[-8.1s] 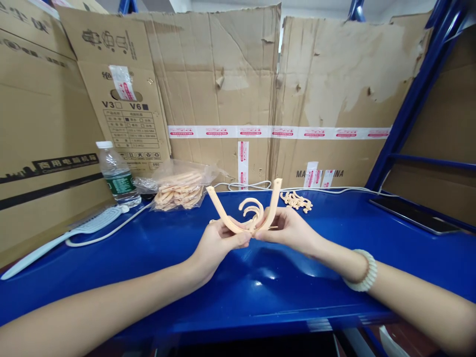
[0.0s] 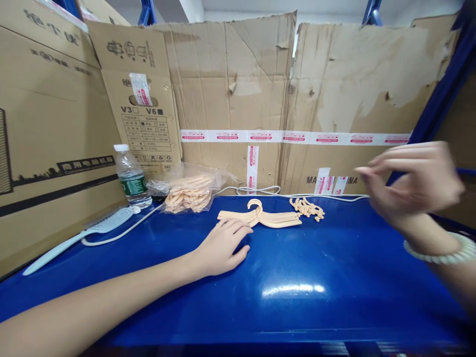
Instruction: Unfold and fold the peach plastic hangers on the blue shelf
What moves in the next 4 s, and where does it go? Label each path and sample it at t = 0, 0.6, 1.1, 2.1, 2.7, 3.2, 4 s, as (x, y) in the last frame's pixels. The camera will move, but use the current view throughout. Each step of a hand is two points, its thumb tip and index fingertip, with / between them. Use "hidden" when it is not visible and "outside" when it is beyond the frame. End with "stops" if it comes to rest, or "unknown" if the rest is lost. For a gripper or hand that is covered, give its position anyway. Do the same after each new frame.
small peach plastic hook piece: hidden hidden hidden (300, 205) (281, 223) (285, 214) (301, 207)
left hand: (248, 247)/(255, 235) (246, 245)/(253, 232) (243, 237)/(248, 228) (240, 228)/(250, 222) (241, 233)/(245, 234) (241, 230)/(244, 231) (238, 226)/(243, 226)
right hand: (349, 169)/(352, 174) (305, 209)/(299, 208) (300, 212)/(297, 214) (304, 209)/(308, 200) (282, 226)/(289, 231) (290, 222)/(297, 225) (298, 221)/(299, 221)

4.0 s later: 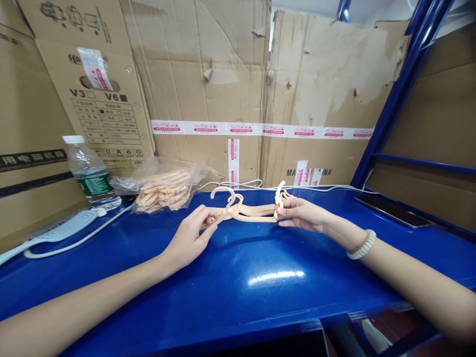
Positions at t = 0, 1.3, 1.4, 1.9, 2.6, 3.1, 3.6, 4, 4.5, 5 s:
peach plastic folding hanger: (231, 214) (233, 214) (233, 213) (223, 204) (242, 241) (241, 238) (240, 223) stops
small peach plastic hook piece: (279, 198) (283, 200) (283, 198) (288, 192) (307, 230) (312, 229) (304, 219) (310, 221) stops
left hand: (216, 222)/(221, 221) (216, 225)/(226, 223) (216, 225)/(226, 222) (220, 222)/(222, 214) (221, 249)/(228, 248) (232, 249)/(229, 221) (230, 226)/(228, 209) (229, 228)/(233, 217) (227, 228)/(231, 223) (213, 217)/(222, 218)
right hand: (276, 212)/(277, 212) (272, 214)/(280, 210) (271, 213)/(280, 208) (280, 196)/(279, 193) (304, 230)/(306, 227) (259, 249)/(253, 216) (253, 231)/(249, 207) (258, 225)/(254, 214) (262, 217)/(261, 216) (279, 196)/(278, 201)

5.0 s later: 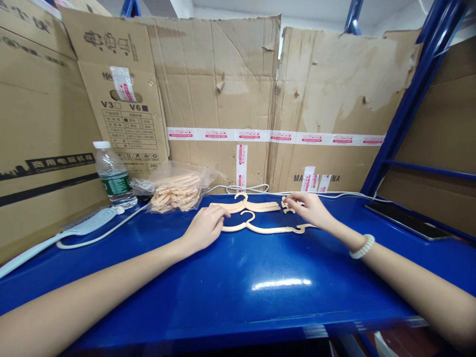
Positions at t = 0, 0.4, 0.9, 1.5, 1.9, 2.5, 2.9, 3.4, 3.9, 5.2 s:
left hand: (221, 219)/(230, 220) (213, 224)/(219, 227) (212, 220)/(216, 225) (211, 222)/(216, 225) (210, 222)/(217, 225) (210, 222)/(217, 225) (210, 222)/(217, 224) (211, 222)/(217, 225) (211, 222)/(217, 224) (212, 216)/(218, 212)
right hand: (286, 201)/(284, 206) (311, 230)/(309, 225) (303, 228)/(308, 225) (302, 229)/(309, 226) (299, 225)/(311, 225) (299, 222)/(309, 223) (298, 221)/(309, 222) (297, 221)/(309, 222) (296, 221)/(309, 222) (279, 207)/(278, 207)

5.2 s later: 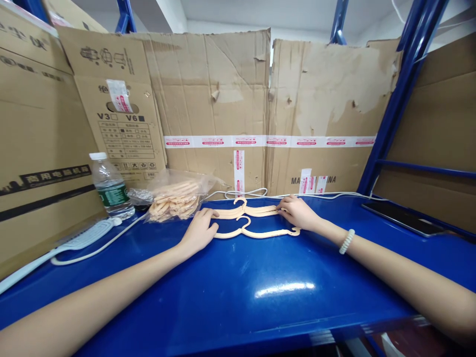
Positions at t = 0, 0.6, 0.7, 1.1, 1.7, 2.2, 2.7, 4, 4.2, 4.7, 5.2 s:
small peach plastic hook piece: hidden hidden hidden hidden hidden hidden (295, 195) (303, 195) (301, 194) (294, 203) (293, 205)
left hand: (213, 223)/(218, 219) (212, 224)/(219, 219) (213, 224)/(220, 219) (215, 216)/(222, 218) (221, 227)/(225, 232) (215, 225)/(218, 232) (215, 224)/(218, 229) stops
right hand: (279, 211)/(278, 211) (278, 216)/(279, 216) (278, 218)/(280, 216) (285, 207)/(286, 208) (285, 215)/(281, 216) (287, 215)/(285, 219) (297, 190)/(297, 191) (286, 206)/(287, 214) (286, 208)/(288, 213) (286, 214)/(290, 214) (288, 216)/(292, 214)

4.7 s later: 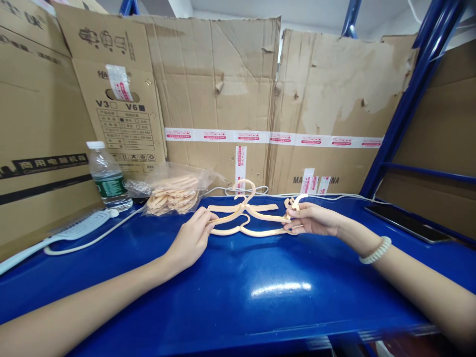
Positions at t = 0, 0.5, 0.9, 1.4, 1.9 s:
peach plastic folding hanger: (244, 207) (245, 207) (245, 209) (242, 203) (241, 224)
small peach plastic hook piece: (296, 202) (295, 204) (297, 202) (302, 196) (303, 218)
left hand: (212, 222)/(218, 226) (211, 222)/(218, 224) (212, 222)/(218, 224) (216, 224)/(219, 225) (206, 231)/(203, 235)
right hand: (287, 213)/(291, 213) (289, 215)/(293, 213) (284, 220)/(293, 218) (287, 206)/(287, 207) (306, 222)/(303, 220)

